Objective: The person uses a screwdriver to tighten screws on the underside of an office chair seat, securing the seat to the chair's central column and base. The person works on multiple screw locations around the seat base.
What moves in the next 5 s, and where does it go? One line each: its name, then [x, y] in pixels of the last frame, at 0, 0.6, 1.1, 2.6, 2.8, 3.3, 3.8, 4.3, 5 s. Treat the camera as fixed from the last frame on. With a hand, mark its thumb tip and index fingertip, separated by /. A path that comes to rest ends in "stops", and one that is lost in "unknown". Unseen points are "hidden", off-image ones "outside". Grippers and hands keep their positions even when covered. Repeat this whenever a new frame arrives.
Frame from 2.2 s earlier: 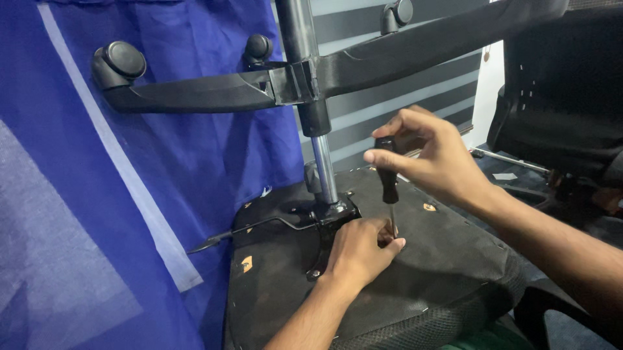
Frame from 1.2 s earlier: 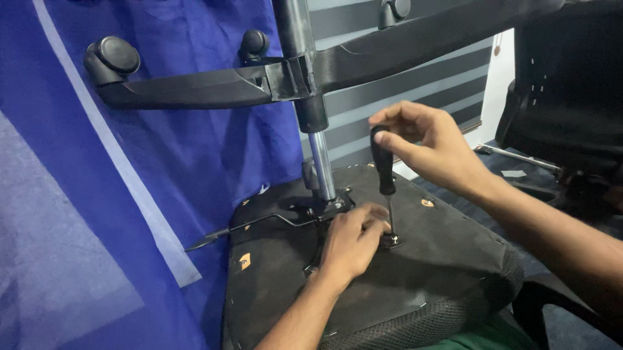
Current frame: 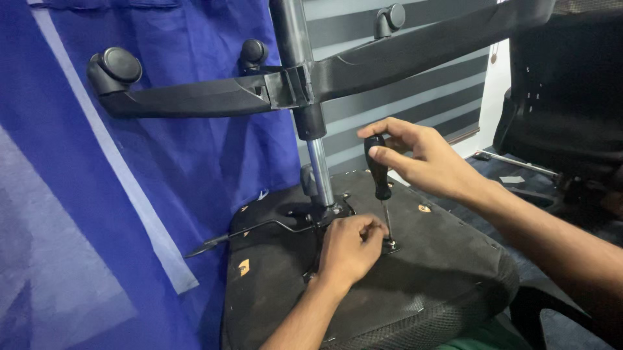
black-handled screwdriver: [383, 187] [389, 187] [378, 190] [399, 184] [389, 184] [391, 179] [383, 178] [387, 178] [382, 177]
left hand: [378, 227]/[383, 230] [373, 220]/[380, 223] [390, 217]/[374, 182] [410, 207]/[389, 188] [402, 205]/[387, 194] [398, 210]/[389, 198] [396, 213]/[389, 205] [398, 216]/[395, 209] [395, 215]/[395, 209]
right hand: [374, 155]/[361, 138] [377, 153]/[370, 133] [373, 153]/[358, 143] [375, 151]/[393, 128] [373, 151]/[382, 122] [376, 142]/[384, 128] [377, 144]/[377, 115] [377, 140]/[381, 127] [377, 142]/[371, 119]

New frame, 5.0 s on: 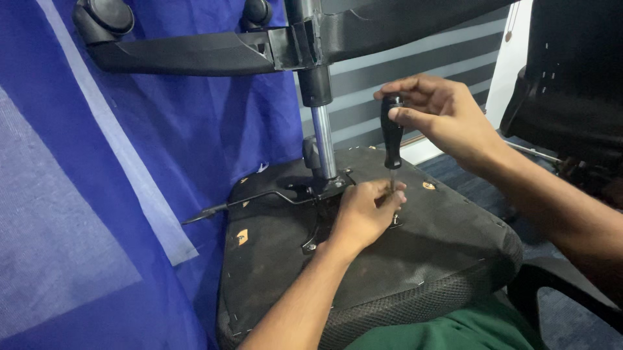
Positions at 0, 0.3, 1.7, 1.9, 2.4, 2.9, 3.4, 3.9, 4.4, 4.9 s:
black-handled screwdriver: [392, 156] [399, 155] [412, 159] [409, 157] [402, 157] [398, 155] stops
right hand: [392, 117]/[386, 93] [393, 117]/[396, 101] [404, 118]/[408, 83] [405, 117]/[404, 93] [396, 115]/[413, 94] [391, 122]/[406, 98] [398, 109]/[401, 98] [393, 123]/[397, 98] [390, 118]/[396, 97] [389, 120]/[398, 90]

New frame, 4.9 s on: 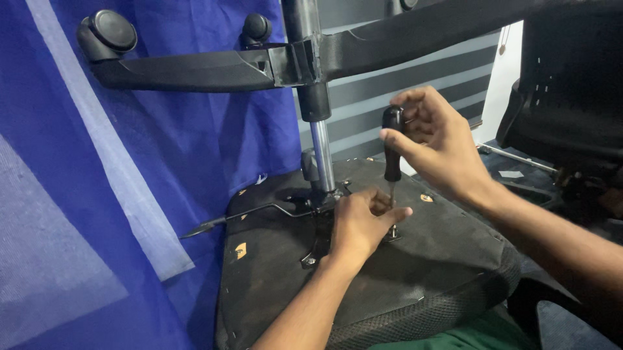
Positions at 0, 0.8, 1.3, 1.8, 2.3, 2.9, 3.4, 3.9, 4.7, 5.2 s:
left hand: [406, 212]/[392, 207] [405, 210]/[397, 201] [404, 210]/[400, 199] [403, 208]/[400, 197] [404, 207]/[399, 197] [401, 208]/[396, 198] [400, 204]/[401, 187] [403, 207]/[394, 197] [403, 207]/[395, 194] [398, 205]/[397, 192]
right hand: [383, 134]/[392, 104] [391, 134]/[398, 107] [397, 126]/[405, 93] [395, 122]/[396, 97] [384, 124]/[395, 98] [387, 125]/[399, 102] [389, 129]/[387, 95] [383, 131]/[392, 97] [389, 122]/[394, 94] [386, 126]/[393, 100]

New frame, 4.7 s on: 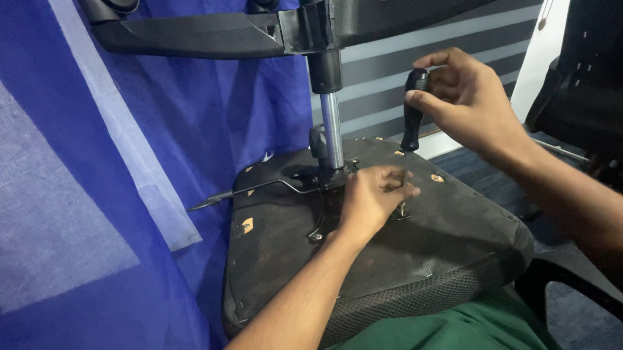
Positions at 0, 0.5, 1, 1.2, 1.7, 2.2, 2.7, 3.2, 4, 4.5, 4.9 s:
left hand: [417, 190]/[409, 176] [412, 188]/[411, 174] [413, 185]/[411, 171] [412, 187]/[412, 174] [410, 198]/[414, 180] [411, 206]/[413, 188] [414, 199]/[413, 190] [413, 198]/[413, 192] [413, 199]/[413, 190] stops
right hand: [410, 98]/[417, 69] [406, 103]/[415, 75] [407, 106]/[410, 73] [409, 98]/[418, 64] [412, 98]/[408, 71] [412, 94]/[411, 74] [406, 101]/[408, 79] [407, 106]/[411, 79] [412, 106]/[407, 71] [415, 99]/[408, 68] [409, 108]/[398, 74]

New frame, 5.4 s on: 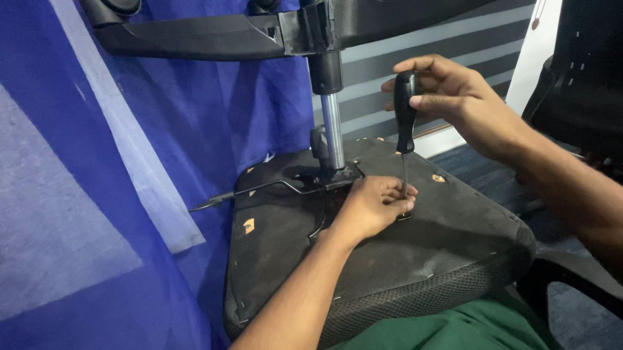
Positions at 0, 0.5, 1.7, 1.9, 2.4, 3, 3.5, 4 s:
black-handled screwdriver: [405, 139] [400, 141] [412, 139] [408, 140] [416, 140] [420, 141] [426, 140] [423, 145]
right hand: [413, 104]/[398, 72] [402, 116]/[385, 72] [399, 106]/[406, 74] [402, 104]/[397, 72] [408, 100]/[408, 76] [420, 90]/[414, 76] [430, 93]/[432, 81] [423, 110]/[445, 100]

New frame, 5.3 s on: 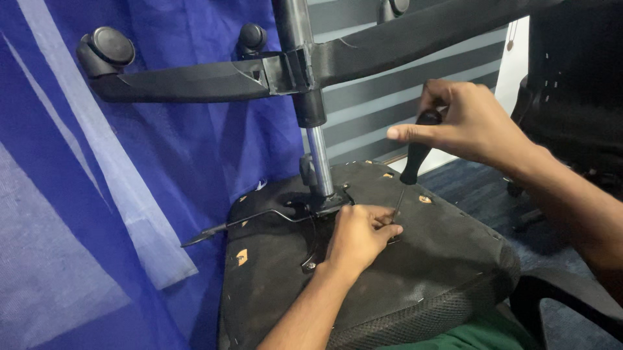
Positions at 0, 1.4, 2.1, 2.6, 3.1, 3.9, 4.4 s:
black-handled screwdriver: [411, 171] [395, 168] [395, 172] [396, 173] stops
right hand: [408, 141]/[437, 130] [390, 129]/[382, 119] [397, 139]/[383, 125] [403, 142]/[390, 124] [401, 138]/[382, 123] [402, 142]/[428, 127] [405, 143]/[429, 124]

